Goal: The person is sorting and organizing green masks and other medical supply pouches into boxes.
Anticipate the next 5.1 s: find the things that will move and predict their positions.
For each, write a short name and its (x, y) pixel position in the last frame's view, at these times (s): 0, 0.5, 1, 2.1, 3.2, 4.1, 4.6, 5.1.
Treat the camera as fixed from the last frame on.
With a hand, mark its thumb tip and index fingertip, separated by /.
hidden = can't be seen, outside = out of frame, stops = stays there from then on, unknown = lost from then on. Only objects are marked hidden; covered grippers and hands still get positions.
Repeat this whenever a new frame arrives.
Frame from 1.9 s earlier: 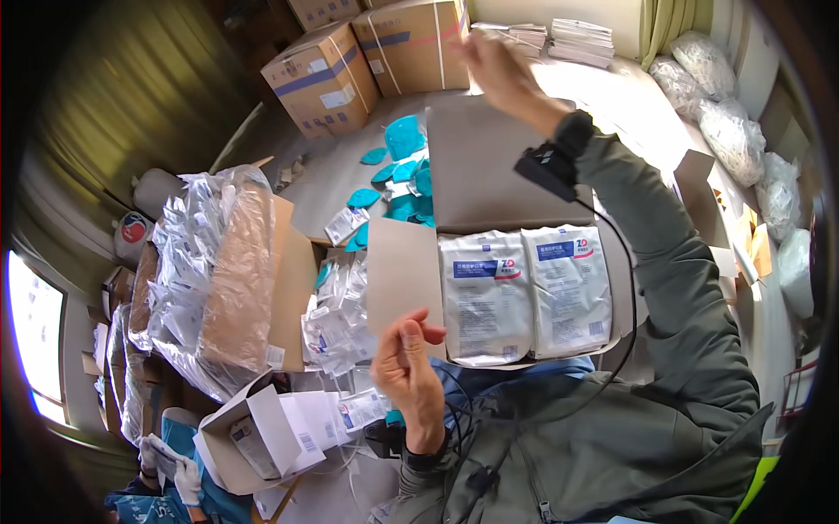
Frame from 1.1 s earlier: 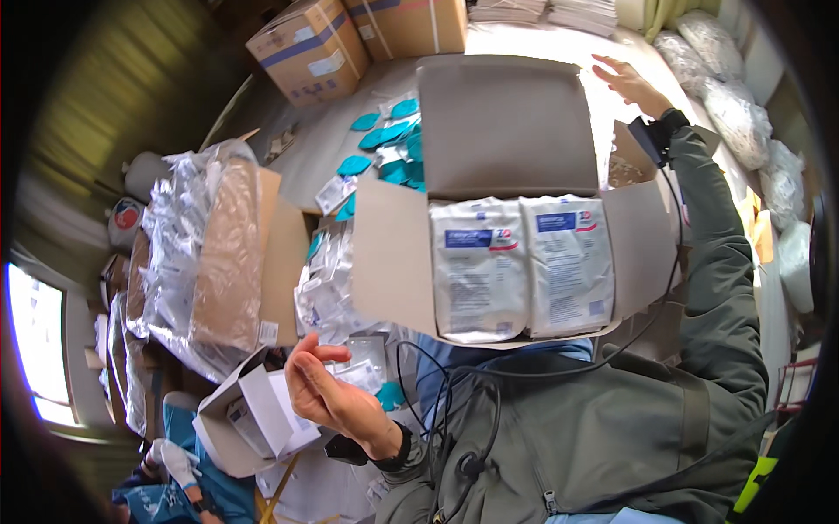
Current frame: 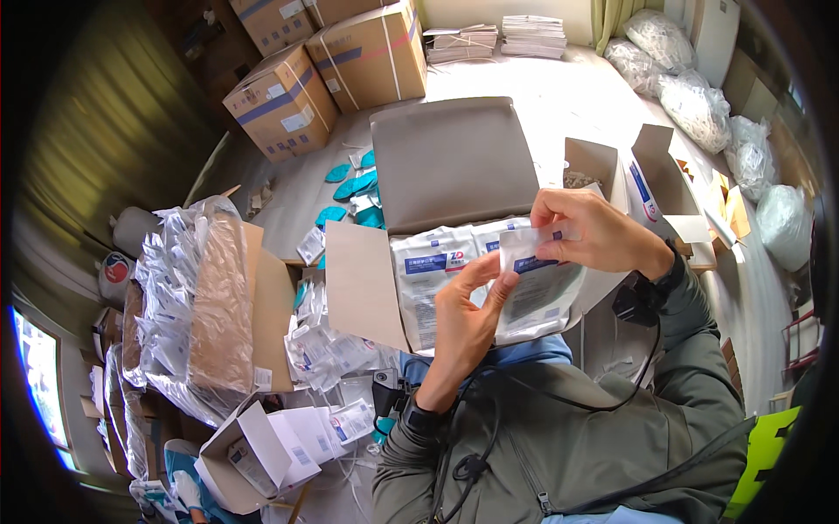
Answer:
white mask pouch: (537, 278) (447, 329) (571, 342) (501, 272) (490, 300) (354, 279) (279, 299) hidden
teal folded mask: hidden hidden hidden (484, 257) hidden (586, 204) (538, 229) (482, 299)
left hand: (516, 276)/(504, 258) (526, 291)/(536, 283) (519, 224)/(524, 252) (403, 225)/(417, 228) (450, 256)/(456, 246) (257, 348)/(253, 346) (224, 343)/(197, 353) (435, 281)/(426, 255)
right hand: (542, 255)/(541, 227) (551, 306)/(560, 276) (563, 283)/(576, 271) (515, 277)/(519, 255) (503, 297)/(505, 280) (643, 200)/(626, 204) (597, 219)/(583, 221) (547, 257)/(538, 245)

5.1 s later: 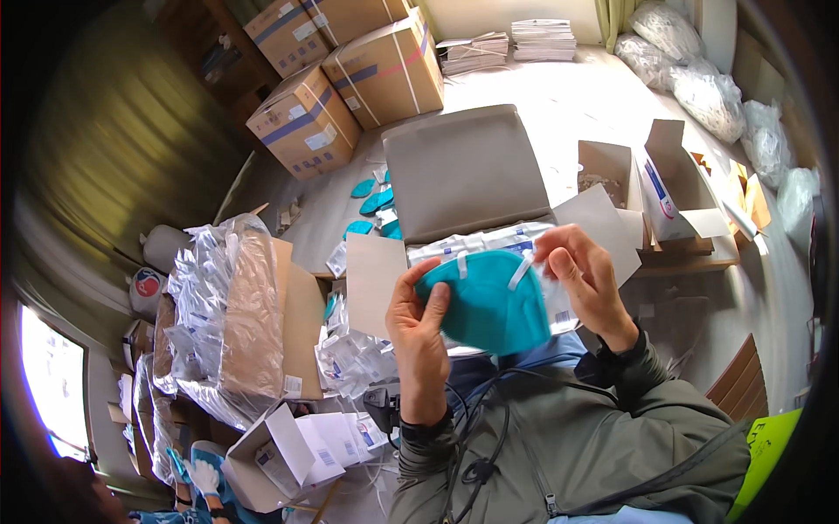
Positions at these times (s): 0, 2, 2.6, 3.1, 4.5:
teal folded mask: (488, 301) (456, 288) (459, 288) (459, 283) (444, 325)
left hand: (443, 285)/(436, 262) (432, 291)/(453, 289) (465, 281)/(494, 277) (489, 307)/(493, 291) (434, 362)/(433, 400)
right hand: (547, 258)/(541, 248) (484, 301)/(491, 294) (482, 322)/(477, 316) (506, 305)/(510, 293) (556, 310)/(538, 304)

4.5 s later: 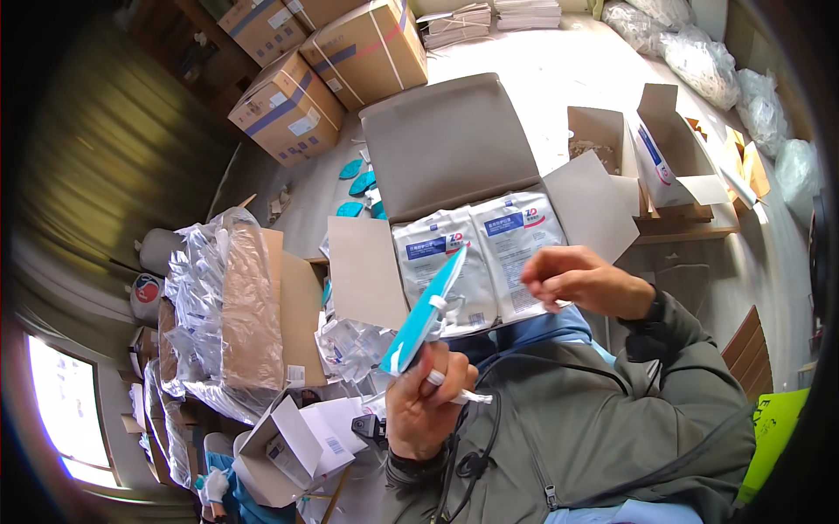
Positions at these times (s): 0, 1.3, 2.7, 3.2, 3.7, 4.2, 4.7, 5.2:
teal folded mask: (426, 312) (415, 294) (445, 293) (450, 302) (457, 267) (448, 285) (482, 297) (464, 295)
left hand: (418, 352)/(421, 391) (403, 312)/(438, 318) (494, 297)/(500, 285) (501, 316)/(495, 285) (423, 292)/(383, 283) (439, 278)/(422, 267) (496, 312)/(491, 283) (430, 266)/(451, 273)
right hand: (547, 288)/(528, 281) (519, 322)/(521, 321) (590, 153)/(582, 133) (503, 295)/(492, 276) (504, 274)/(503, 278) (502, 287)/(501, 274) (494, 295)/(502, 300) (493, 284)/(506, 302)

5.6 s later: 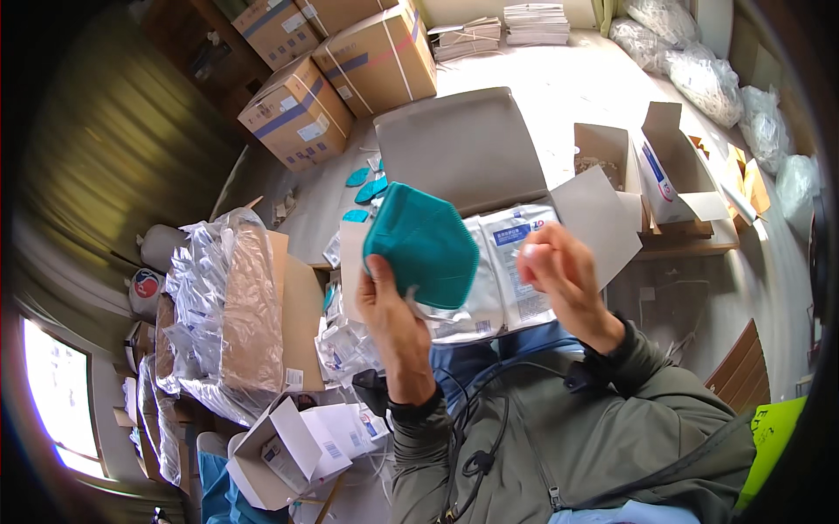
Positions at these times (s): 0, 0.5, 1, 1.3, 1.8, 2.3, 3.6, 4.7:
teal folded mask: (422, 246) (425, 234) (417, 220) (395, 207) (362, 210) (332, 230) (390, 227) (432, 232)
white elastic strap: (414, 301) (452, 296) (449, 289) (456, 291) (459, 311) (632, 221) (532, 225) hidden
left hand: (372, 253)/(388, 241) (390, 254)/(404, 239) (379, 225)/(397, 216) (353, 210)/(369, 204) (327, 218)/(346, 210) (296, 249)/(306, 236) (404, 256)/(385, 244) (426, 259)/(425, 251)
right hand: (537, 253)/(534, 261) (475, 318)/(486, 318) (464, 349)/(496, 344) (473, 371)/(514, 365) (501, 416)/(529, 387) (670, 195)/(653, 206) (494, 245)/(488, 257) (548, 86)/(555, 84)

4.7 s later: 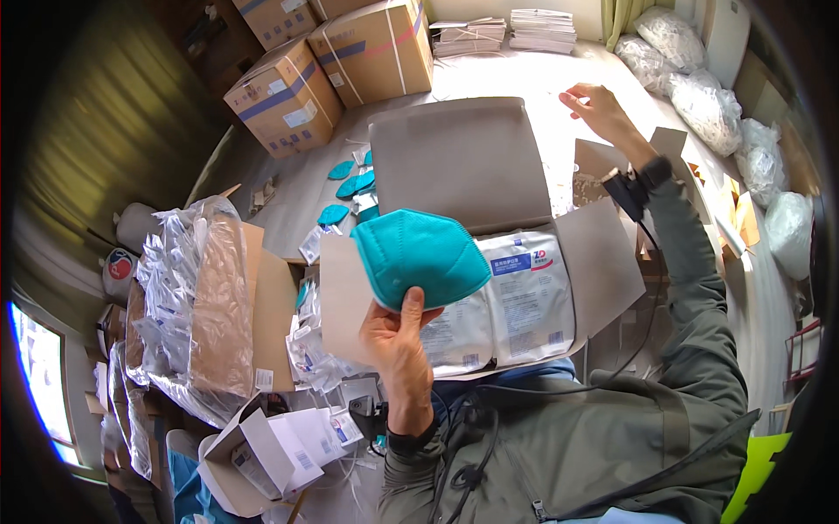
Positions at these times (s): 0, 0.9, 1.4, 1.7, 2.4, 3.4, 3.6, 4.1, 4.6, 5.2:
teal folded mask: (419, 258) (332, 125) hidden hidden hidden hidden hidden hidden hidden hidden
white mask pouch: (459, 327) (459, 327) (433, 324) (433, 340) (459, 371) (531, 407) (511, 396) (488, 363) (490, 359) (507, 364)
teal folded mask: hidden hidden hidden hidden hidden hidden (457, 278) (484, 293) (498, 288) (515, 282)
left hand: (411, 289)/(410, 278) (349, 348)/(369, 336) (408, 318)/(397, 296) (419, 301)/(399, 283) (452, 306)/(428, 302) (468, 236)/(482, 248) (411, 215)/(425, 221) (398, 241)/(405, 241) (432, 278)/(435, 267) (465, 318)/(453, 293)
right hand: (556, 101)/(563, 100) (392, 145)/(393, 141) (469, 270)/(461, 243) (483, 289)/(482, 262) (475, 305)/(455, 263) (530, 322)/(542, 315) (558, 381)/(584, 366) (561, 350)/(573, 331) (505, 305)/(500, 291) (532, 278)/(541, 280)

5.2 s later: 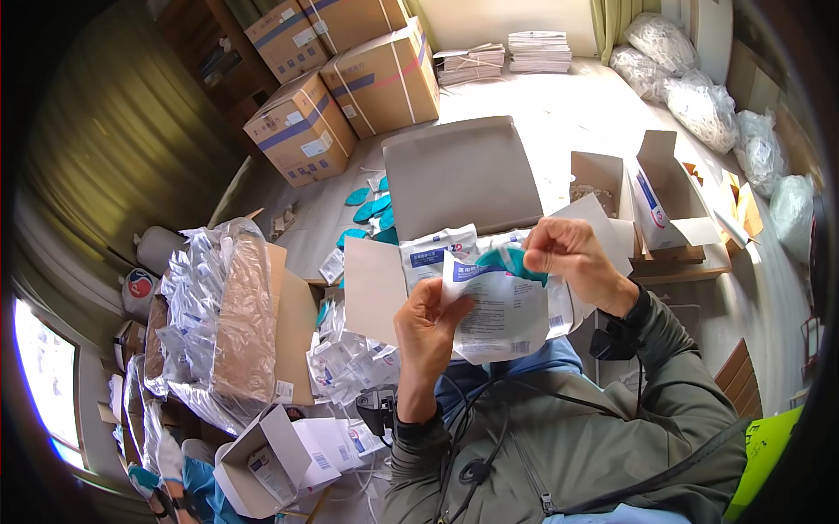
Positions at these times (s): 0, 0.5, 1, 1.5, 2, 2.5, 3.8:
white mask pouch: (498, 312) (256, 340) hidden hidden hidden hidden hidden
teal folded mask: (511, 265) (539, 186) (476, 274) (478, 317) (475, 303) (421, 280) (496, 402)
left hand: (471, 301)/(460, 280) (240, 360)/(230, 367) (438, 293)/(408, 268) (464, 303)/(436, 260) (485, 304)/(516, 282) (475, 278)/(491, 265) (518, 451)/(537, 424)
right hand: (525, 259)/(534, 262) (597, 186)/(592, 194) (521, 294)/(532, 287) (517, 378)/(495, 248) (486, 309)/(491, 317) (522, 310)/(524, 304) (602, 419)/(602, 407)

